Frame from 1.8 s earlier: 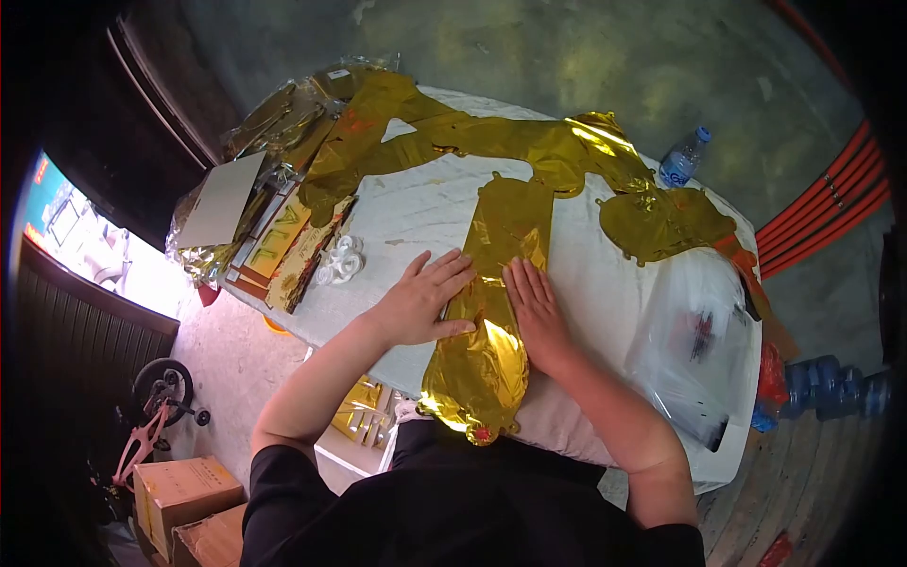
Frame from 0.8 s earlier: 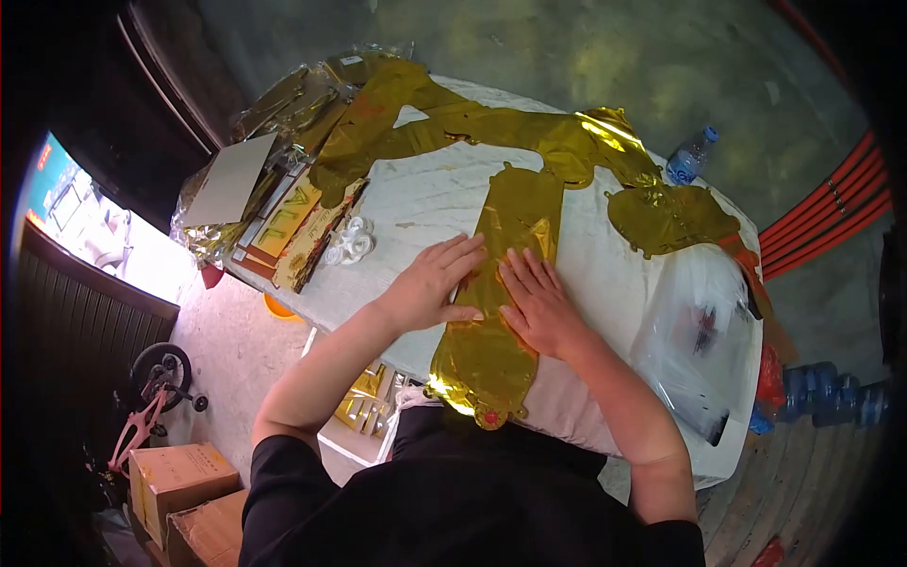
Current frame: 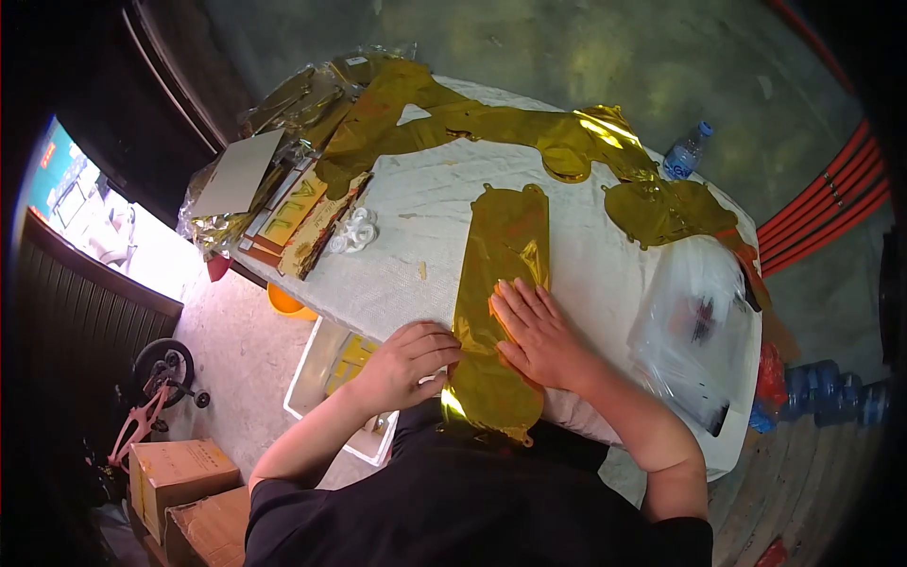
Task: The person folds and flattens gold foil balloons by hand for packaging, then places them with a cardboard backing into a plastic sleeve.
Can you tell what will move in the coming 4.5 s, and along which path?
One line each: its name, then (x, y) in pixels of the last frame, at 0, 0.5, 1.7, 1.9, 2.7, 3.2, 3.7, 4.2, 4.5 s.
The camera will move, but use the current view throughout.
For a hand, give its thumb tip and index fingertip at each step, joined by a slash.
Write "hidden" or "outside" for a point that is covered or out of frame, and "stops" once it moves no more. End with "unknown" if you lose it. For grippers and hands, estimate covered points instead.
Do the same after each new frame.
gold foil balloon: (493, 312) (496, 312) (509, 256) (509, 255) (511, 251) (514, 245) (513, 246) stops
left hand: (441, 374)/(460, 352) (454, 353)/(470, 340) (480, 285)/(471, 290) (477, 273)/(475, 279) (456, 279)/(472, 267) (466, 285)/(468, 265) (467, 286)/(470, 231) (469, 282)/(474, 229) (472, 266)/(476, 216)
right hand: (503, 344)/(499, 296) (505, 341)/(499, 295) (534, 288)/(532, 291) (534, 286)/(535, 292) (536, 276)/(539, 284) (537, 273)/(538, 274) (544, 269)/(552, 239) (496, 301)/(507, 250) (495, 301)/(506, 250)

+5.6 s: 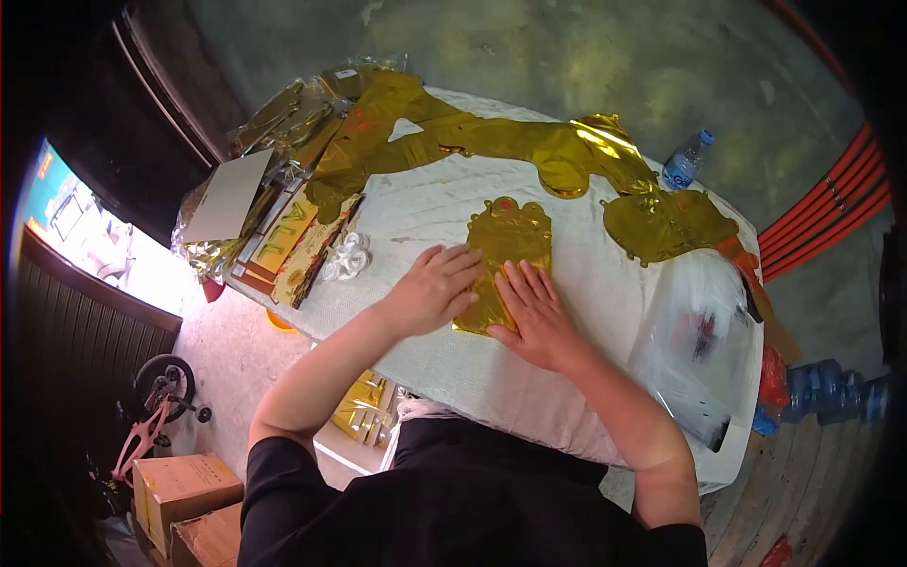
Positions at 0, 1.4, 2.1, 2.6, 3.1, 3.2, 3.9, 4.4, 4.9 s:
left hand: (473, 299)/(483, 267) (453, 281)/(465, 247) (454, 276)/(465, 257) (459, 261)/(467, 247) (469, 259)/(460, 237) (468, 255)/(461, 235) (482, 240)/(469, 224) (484, 235)/(476, 233) (485, 238)/(471, 238)

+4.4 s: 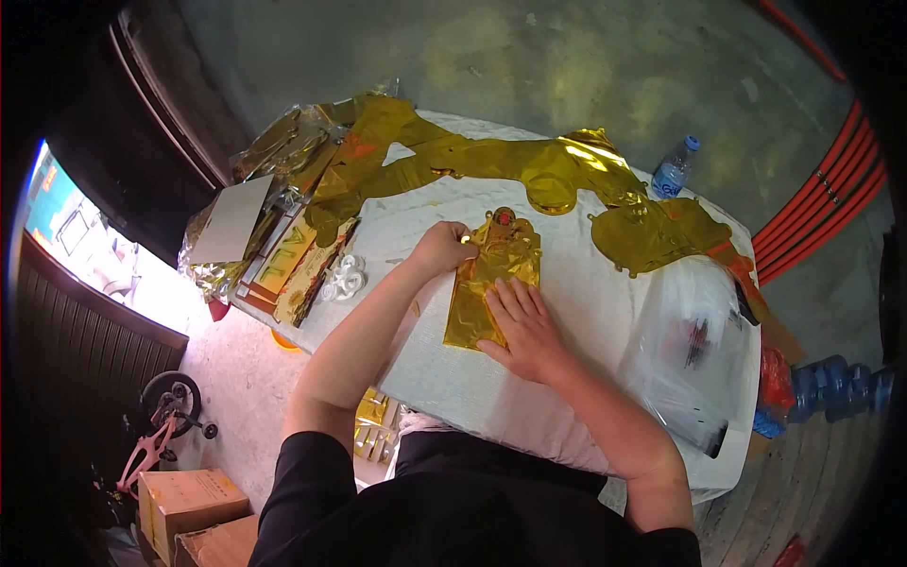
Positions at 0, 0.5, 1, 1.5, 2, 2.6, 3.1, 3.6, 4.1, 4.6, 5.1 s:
gold foil balloon: (493, 282) (492, 281) (494, 283) (498, 305) (499, 320) (497, 357) (498, 359) (496, 339) (499, 329) (497, 339) (499, 361)
left hand: (474, 254)/(466, 252) (474, 256)/(462, 258) (476, 255)/(470, 257) (468, 277)/(472, 274) (468, 296)/(451, 298) (455, 318)/(460, 309) (464, 380)/(483, 343) (454, 337)/(458, 277) (461, 310)/(465, 274) (463, 309)/(463, 286) (466, 372)/(485, 349)
right hand: (483, 343)/(493, 291) (484, 342)/(492, 291) (484, 341)/(494, 291) (533, 291)/(535, 280) (529, 308)/(530, 309) (540, 327)/(536, 322) (533, 335)/(537, 335) (535, 320)/(530, 310) (531, 312)/(529, 306) (535, 318)/(536, 309) (532, 336)/(536, 337)

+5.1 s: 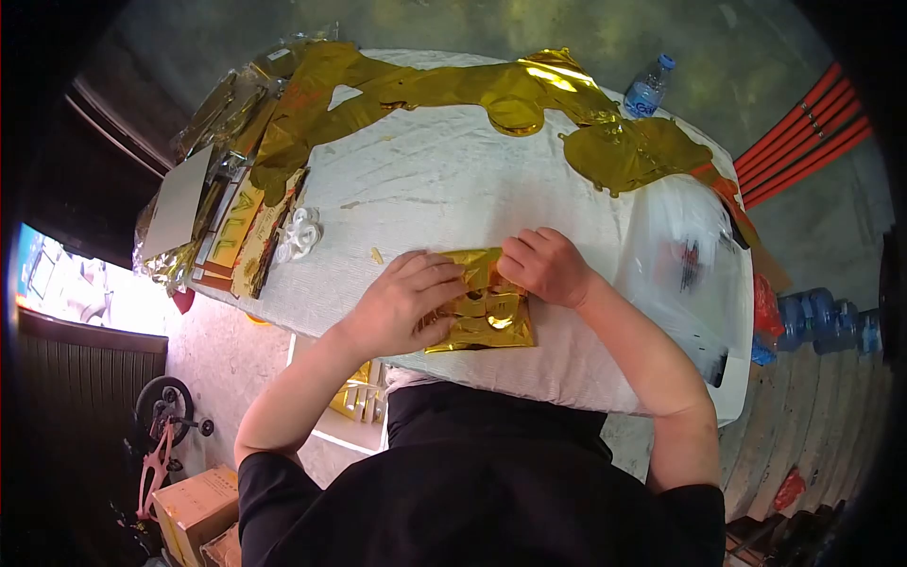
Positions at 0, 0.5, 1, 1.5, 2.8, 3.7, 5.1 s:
gold foil balloon: (479, 299) (478, 301) (471, 303) (467, 303) (467, 302) (466, 303) (478, 355)
left hand: (443, 316)/(461, 287) (450, 327)/(457, 304) (449, 331)/(460, 307) (436, 342)/(455, 309) (423, 286)/(428, 278) (426, 288)/(429, 279) (417, 374)/(422, 342)
right hand: (512, 267)/(517, 268) (542, 256)/(534, 242) (470, 303)/(469, 252) (465, 313)/(468, 254) unknown

